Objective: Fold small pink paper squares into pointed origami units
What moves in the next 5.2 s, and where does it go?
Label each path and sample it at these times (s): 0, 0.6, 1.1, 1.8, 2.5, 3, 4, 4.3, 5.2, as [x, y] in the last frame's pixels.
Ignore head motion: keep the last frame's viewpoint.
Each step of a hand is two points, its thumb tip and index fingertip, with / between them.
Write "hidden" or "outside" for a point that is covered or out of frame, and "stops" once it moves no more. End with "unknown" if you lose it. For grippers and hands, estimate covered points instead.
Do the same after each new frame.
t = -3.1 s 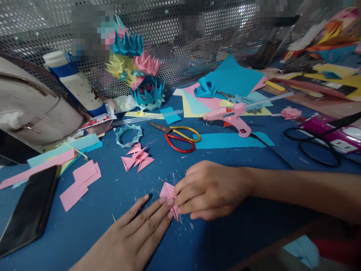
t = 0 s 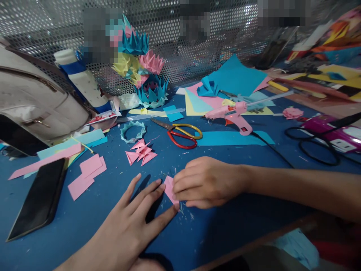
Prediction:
right hand: [185, 204]/[176, 198] [173, 182]/[161, 175] [172, 186]/[158, 179] [176, 190]/[171, 192] [180, 185]/[169, 185] [187, 180]/[185, 186] [180, 185]/[179, 187] [181, 187]/[181, 188] [177, 186]/[181, 186]

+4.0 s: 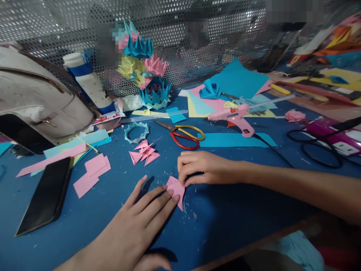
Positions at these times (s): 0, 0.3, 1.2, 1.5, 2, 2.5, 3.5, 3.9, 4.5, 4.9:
left hand: outside/[180, 201] outside/[185, 203] outside/[186, 203] outside/[186, 203] outside/[185, 206] outside/[186, 207] outside/[186, 205] outside/[185, 201] [178, 267]/[187, 210] [171, 237]/[185, 209]
right hand: [183, 185]/[183, 188] [185, 187]/[184, 189] [180, 187]/[184, 186] [180, 186]/[184, 186] [180, 186]/[184, 186] [179, 186]/[184, 186] [179, 187]/[184, 186] [180, 186]/[184, 186] [180, 186]/[184, 186] [182, 199]/[183, 198]

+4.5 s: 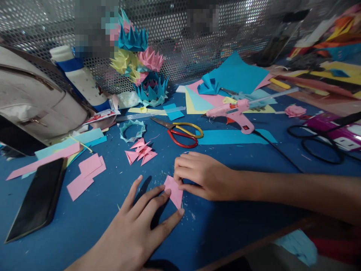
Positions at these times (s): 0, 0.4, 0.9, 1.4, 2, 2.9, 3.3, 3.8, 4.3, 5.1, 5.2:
left hand: [176, 270]/[185, 210] [169, 239]/[183, 209] outside/[182, 211] [173, 245]/[183, 208] outside/[182, 205] outside/[182, 207] outside/[183, 207] outside/[184, 207] outside/[183, 207] [173, 227]/[176, 190] [169, 215]/[176, 196]
right hand: [178, 186]/[182, 185] [180, 200]/[181, 198] [178, 195]/[180, 195] [182, 194]/[185, 191] [178, 190]/[180, 189] [179, 178]/[182, 178] [194, 211]/[185, 202] [186, 190]/[190, 185] [177, 191]/[176, 187] [181, 190]/[179, 190] [181, 190]/[180, 190]

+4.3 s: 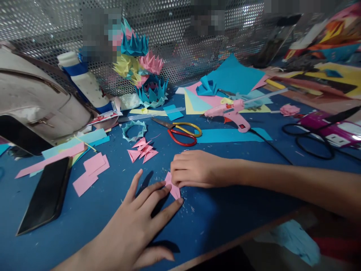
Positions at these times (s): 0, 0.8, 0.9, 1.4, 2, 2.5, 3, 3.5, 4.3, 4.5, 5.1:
pink folded origami paper: [173, 187] [175, 187] [175, 188] [177, 192] [177, 188] [175, 190] [174, 190] [175, 188] [180, 189] stops
left hand: [178, 262]/[183, 201] [174, 218]/[176, 184] [170, 207]/[176, 190] [171, 215]/[179, 191] [178, 227]/[182, 194] [179, 236]/[181, 201] [182, 234]/[183, 206] [187, 247]/[185, 212] [191, 260]/[185, 202] [190, 265]/[181, 196] [188, 263]/[179, 192]
right hand: [177, 186]/[176, 183] [181, 184]/[179, 185] [181, 184]/[180, 185] [181, 183]/[179, 184] [177, 183]/[176, 182] [183, 184]/[179, 183] [176, 179]/[181, 179] [180, 187]/[189, 187] [182, 178]/[185, 181] [179, 179]/[181, 180] [183, 176]/[186, 181]

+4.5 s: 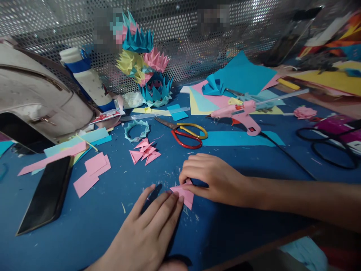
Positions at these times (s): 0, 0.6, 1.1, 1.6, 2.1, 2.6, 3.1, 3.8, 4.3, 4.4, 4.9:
pink folded origami paper: [184, 195] [185, 194] [184, 195] [185, 195] [186, 194] [186, 198] [185, 196] [190, 201] [196, 209] [200, 213] [200, 197]
left hand: outside/[184, 202] outside/[182, 198] outside/[182, 199] outside/[182, 200] outside/[183, 200] outside/[184, 202] outside/[182, 201] [190, 201]/[182, 189] [193, 193]/[182, 198] [195, 191]/[183, 200] [197, 181]/[187, 195]
right hand: [182, 184]/[185, 185] [187, 182]/[191, 186] [189, 188]/[188, 189] [187, 186]/[189, 187] [193, 188]/[203, 187] [184, 187]/[188, 189] [193, 199]/[202, 196] [190, 192]/[194, 189] [188, 194]/[193, 193] [189, 191]/[195, 192] [187, 196]/[197, 203]

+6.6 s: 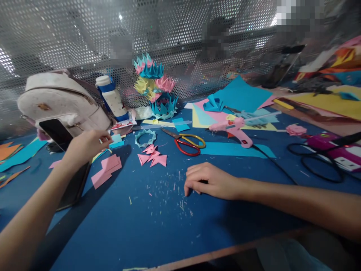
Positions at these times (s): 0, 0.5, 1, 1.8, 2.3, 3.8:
small pink paper square: [109, 163] [110, 162] [126, 165] [170, 171] [182, 184] [179, 184]
left hand: [115, 143]/[113, 140] [112, 157]/[111, 154] unknown
right hand: [184, 184]/[188, 198] [184, 186]/[188, 200] [184, 187]/[188, 200] [183, 176]/[185, 180] [184, 177]/[194, 181] [185, 185]/[184, 187]

